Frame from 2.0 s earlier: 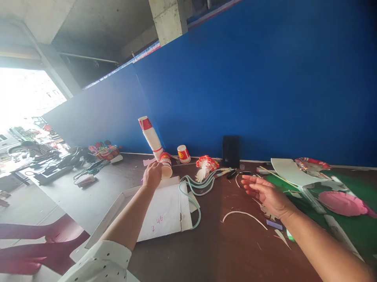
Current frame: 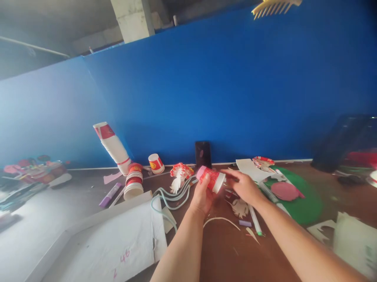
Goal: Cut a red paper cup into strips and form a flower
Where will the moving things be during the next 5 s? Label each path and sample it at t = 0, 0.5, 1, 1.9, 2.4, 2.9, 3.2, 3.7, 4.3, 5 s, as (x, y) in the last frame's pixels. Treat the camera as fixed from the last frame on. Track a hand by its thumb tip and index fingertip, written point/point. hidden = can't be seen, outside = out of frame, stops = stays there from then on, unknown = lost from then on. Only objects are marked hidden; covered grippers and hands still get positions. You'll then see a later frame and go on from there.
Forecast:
dark-handled scissors: (232, 193) (252, 192) (260, 166) (245, 178) (237, 184) (239, 183) (229, 187) (230, 191) (239, 179) (232, 186)
left hand: (209, 175)/(214, 173) (206, 175)/(211, 173) (205, 175)/(207, 171) (214, 179)/(214, 173) (217, 179)/(217, 174) (217, 179)/(215, 174) (209, 175)/(211, 173) (209, 176)/(206, 172) (224, 181)/(222, 176) (215, 177)/(214, 173)
right hand: (229, 177)/(225, 170) (266, 203)/(262, 201) (260, 173)/(255, 165) unknown

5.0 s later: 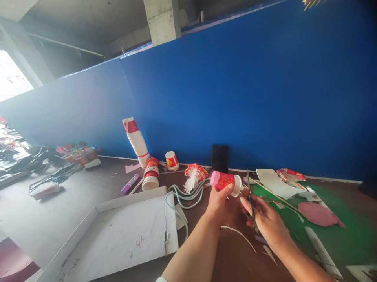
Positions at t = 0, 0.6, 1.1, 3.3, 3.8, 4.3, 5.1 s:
red paper cup: (226, 183) (226, 182) (234, 189) (228, 183) (219, 179) (216, 182) (224, 182)
dark-handled scissors: (250, 197) (265, 207) (258, 212) (255, 212) (255, 194) (240, 212) (245, 211)
left hand: (232, 185)/(231, 180) (232, 185)/(228, 179) (241, 192)/(236, 183) (231, 187)/(229, 179) (223, 182)/(220, 177) (222, 181)/(219, 176) (233, 185)/(224, 178)
right hand: (243, 199)/(244, 194) (275, 213)/(277, 215) (270, 212)/(277, 222) (280, 218)/(269, 210) (254, 197)/(249, 192) (232, 213)/(232, 209) (236, 209)/(235, 204)

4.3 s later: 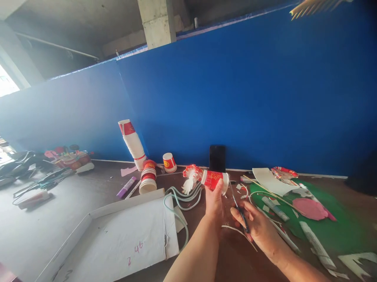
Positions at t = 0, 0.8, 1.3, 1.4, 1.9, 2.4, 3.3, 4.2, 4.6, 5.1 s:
red paper cup: (215, 181) (223, 181) (224, 184) (224, 184) (223, 184) (226, 185) stops
dark-handled scissors: (239, 210) (244, 209) (244, 210) (244, 209) (244, 209) (248, 208) (249, 206) (250, 207) (248, 211) (250, 208)
left hand: (220, 180)/(217, 176) (231, 183)/(222, 177) (230, 183)/(226, 180) (230, 183)/(226, 180) (230, 181)/(227, 180) (231, 181)/(226, 177) (232, 182)/(230, 178) (234, 181)/(234, 179) (223, 175)/(222, 176) (225, 176)/(224, 177)
right hand: (231, 211)/(231, 207) (235, 207)/(234, 202) (235, 207)/(233, 203) (236, 207)/(233, 203) (235, 210)/(234, 204) (238, 203)/(238, 203) (240, 204)/(240, 206) (240, 205)/(241, 203) stops

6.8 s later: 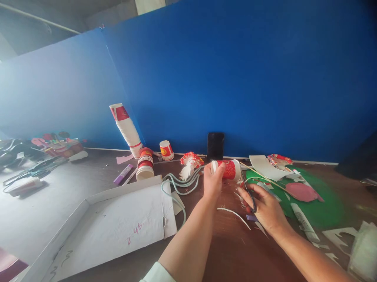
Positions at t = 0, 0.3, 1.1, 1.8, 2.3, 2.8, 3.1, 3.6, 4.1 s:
left hand: (225, 163)/(221, 164) (221, 160)/(219, 162) (221, 160)/(221, 164) (223, 164)/(218, 165) (222, 164)/(219, 166) (223, 165)/(213, 159) (220, 163)/(212, 160) (223, 165)/(214, 161) (224, 165)/(222, 169)

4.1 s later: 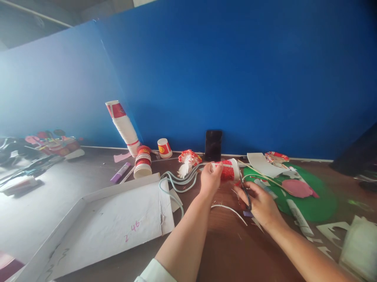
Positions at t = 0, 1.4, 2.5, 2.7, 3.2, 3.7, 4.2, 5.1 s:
left hand: (221, 163)/(219, 167) (220, 162)/(214, 162) (217, 161)/(214, 167) (220, 162)/(217, 169) (218, 162)/(213, 165) (220, 163)/(217, 165) (213, 160)/(210, 164) (215, 160)/(211, 164)

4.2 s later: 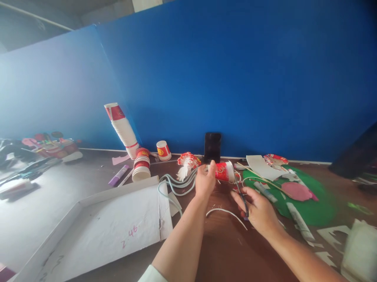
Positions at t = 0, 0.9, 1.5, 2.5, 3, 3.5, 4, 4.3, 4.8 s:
red paper cup: (222, 172) (222, 172) (226, 173) (226, 175) (225, 173) (229, 175) stops
dark-handled scissors: (242, 196) (241, 197) (243, 194) (245, 197) (244, 192) (249, 193) stops
left hand: (212, 163)/(209, 167) (214, 163)/(210, 166) (219, 166)/(217, 169) (219, 167)/(216, 166) (220, 167)/(215, 165) (223, 169)/(218, 165) stops
right hand: (232, 195)/(235, 196) (232, 195)/(235, 196) (233, 192)/(237, 196) (234, 193)/(237, 194) (238, 195)/(239, 189) (239, 186)/(242, 191) stops

